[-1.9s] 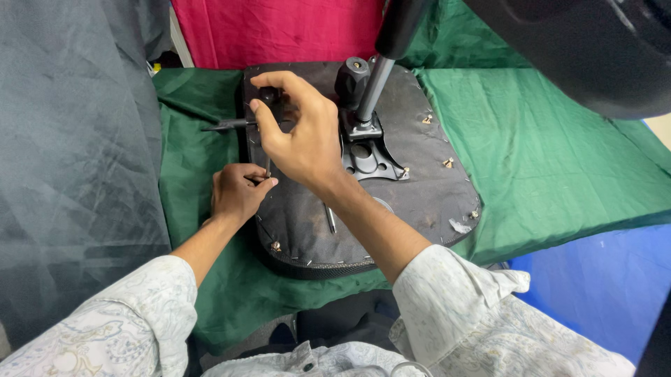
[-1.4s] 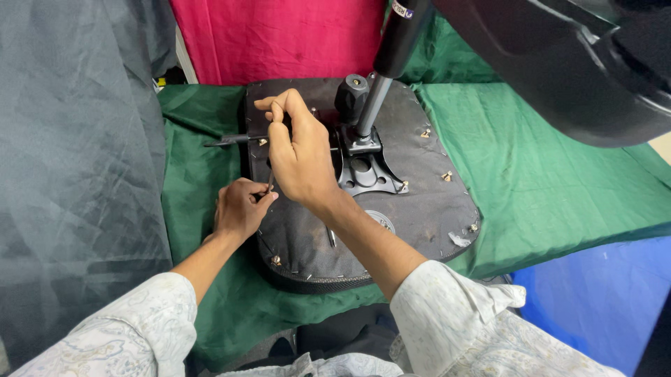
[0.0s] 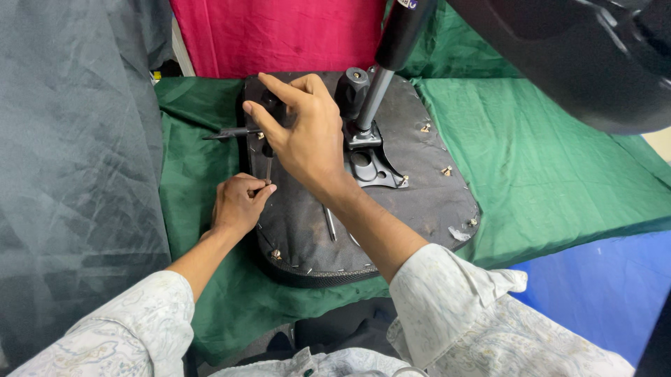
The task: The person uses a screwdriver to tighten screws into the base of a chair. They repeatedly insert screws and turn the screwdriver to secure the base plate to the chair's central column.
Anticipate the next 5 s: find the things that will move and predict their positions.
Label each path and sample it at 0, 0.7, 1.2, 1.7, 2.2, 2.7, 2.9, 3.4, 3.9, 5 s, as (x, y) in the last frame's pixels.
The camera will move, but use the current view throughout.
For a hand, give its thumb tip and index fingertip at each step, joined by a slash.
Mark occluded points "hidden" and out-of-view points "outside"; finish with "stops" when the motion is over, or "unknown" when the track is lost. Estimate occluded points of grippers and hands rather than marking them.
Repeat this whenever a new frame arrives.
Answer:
black-handled screwdriver: (269, 139) (258, 135) (266, 133) (276, 139) (274, 145) (274, 145) (271, 148) (355, 142) (365, 136) (362, 138)
silver screw: hidden hidden hidden (331, 191) (331, 191) (331, 191) (331, 191) (331, 191) (342, 186) (345, 187)
left hand: (274, 188)/(266, 187) (274, 187)/(268, 189) (275, 188)/(268, 189) (276, 189)/(268, 188) (276, 191)/(267, 188) (273, 189)/(263, 189) (276, 186)/(265, 187) (323, 183)/(319, 164) (340, 190)/(338, 182) (339, 188)/(339, 186)
right hand: (248, 108)/(265, 75) (228, 118)/(245, 75) (252, 114)/(253, 88) (268, 95)/(272, 91) (266, 101)/(278, 103) (241, 131)/(275, 114) (234, 144)/(272, 128) (340, 112)/(350, 89) (357, 112)/(357, 89) (352, 111)/(351, 94)

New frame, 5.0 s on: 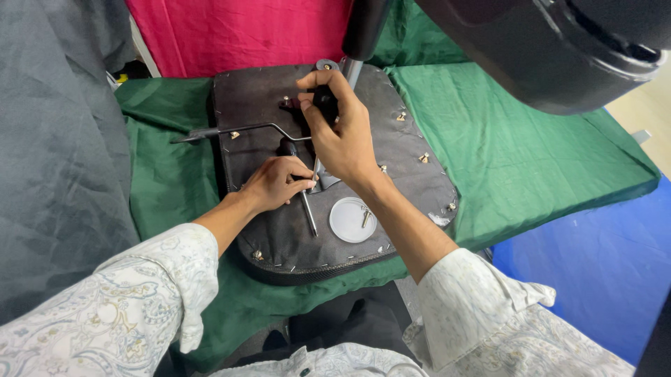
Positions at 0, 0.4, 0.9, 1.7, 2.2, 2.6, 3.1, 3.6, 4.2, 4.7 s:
black-handled screwdriver: (322, 131) (326, 130) (320, 124) (321, 122) (324, 123) (325, 126) (323, 127) (320, 125) (322, 117) (326, 126)
right hand: (308, 104)/(305, 87) (309, 98)/(320, 91) (300, 106)/(311, 75) (303, 101)/(312, 59) (314, 97)/(324, 101) (317, 102)/(332, 102) (299, 100)/(323, 103) (297, 100)/(309, 92) (315, 97)/(317, 78) (320, 84)/(339, 79)

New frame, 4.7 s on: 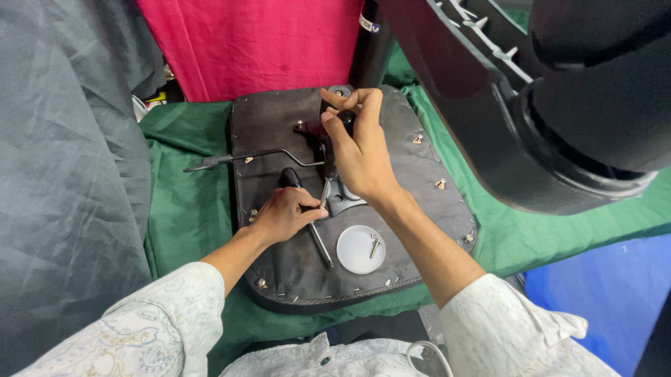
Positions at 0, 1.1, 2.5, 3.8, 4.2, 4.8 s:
black-handled screwdriver: (334, 155) (326, 155) (363, 229) (343, 175) (329, 159) (325, 163)
left hand: (325, 215)/(322, 208) (319, 214)/(319, 204) (317, 215)/(317, 206) (308, 221)/(318, 202) (313, 216)/(315, 204) (315, 212)/(315, 206)
right hand: (330, 114)/(348, 109) (313, 132)/(322, 112) (322, 207)/(326, 209) (328, 139)/(331, 137) (326, 127)/(328, 118) (315, 141)/(315, 132)

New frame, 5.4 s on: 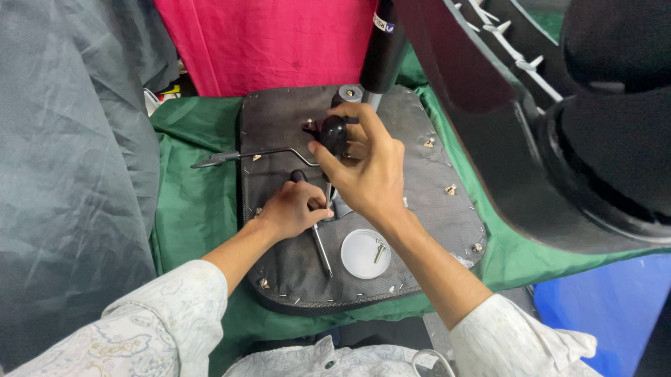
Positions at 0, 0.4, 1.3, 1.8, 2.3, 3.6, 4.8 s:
black-handled screwdriver: (332, 160) (340, 156) (360, 138) (353, 209) (354, 209) (373, 238) (342, 162)
right hand: (316, 147)/(336, 115) (321, 134)/(335, 113) (321, 100)/(348, 108) (324, 203)/(345, 196) (333, 205)/(344, 194) (329, 209)/(341, 205) (352, 105)/(341, 134)

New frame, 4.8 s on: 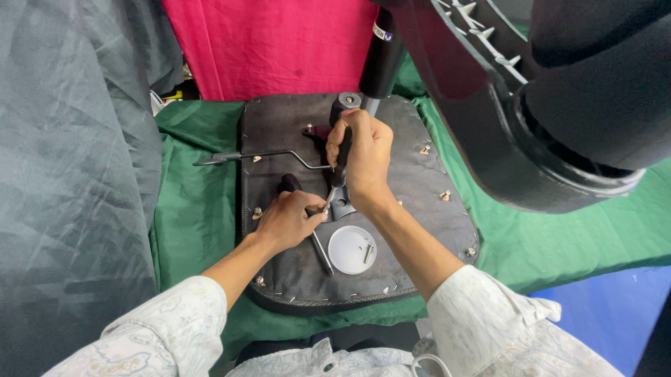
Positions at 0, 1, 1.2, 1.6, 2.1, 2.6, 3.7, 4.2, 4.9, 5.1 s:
black-handled screwdriver: (341, 165) (335, 162) (337, 161) (343, 165) (340, 166) (335, 167) (332, 182) (342, 203) stops
right hand: (351, 111)/(341, 139) (324, 116)/(335, 121) (338, 111)/(325, 111) (353, 118)/(343, 138) (347, 102)/(341, 135) (332, 104)/(334, 126) (325, 188)/(338, 172) (321, 210)/(333, 209) stops

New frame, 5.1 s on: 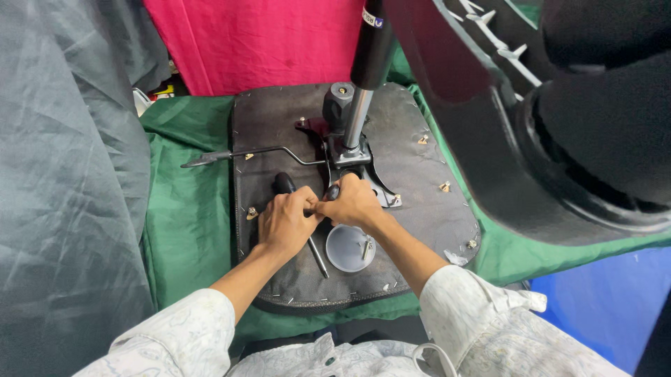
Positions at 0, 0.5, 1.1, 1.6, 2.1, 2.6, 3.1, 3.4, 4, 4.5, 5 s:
black-handled screwdriver: (339, 202) (337, 202) (331, 176) (332, 153) (334, 159) (334, 161) (332, 168) (369, 148) (347, 192) (364, 210) (365, 228)
silver screw: (316, 209) (317, 210) (319, 207) (319, 207) (319, 208) (319, 207) (322, 218) (328, 213) (319, 197) (338, 221) (342, 240)
left hand: (324, 210)/(312, 206) (321, 209)/(318, 205) (318, 215)/(316, 201) (323, 211)/(318, 203) (323, 208)/(319, 203) (322, 211)/(318, 205) (330, 228)/(322, 219) (332, 216)/(325, 211) (312, 192)/(312, 194) (335, 227)/(328, 217) (339, 246)/(334, 236)
right hand: (318, 208)/(334, 207) (315, 207)/(332, 202) (313, 175)/(325, 176) (336, 97)/(329, 114) (337, 104)/(333, 124) (340, 107)/(333, 122) (338, 89)/(326, 134) (395, 70)/(375, 119) (325, 200)/(331, 199) (349, 223)/(351, 219) (350, 245)/(352, 234)

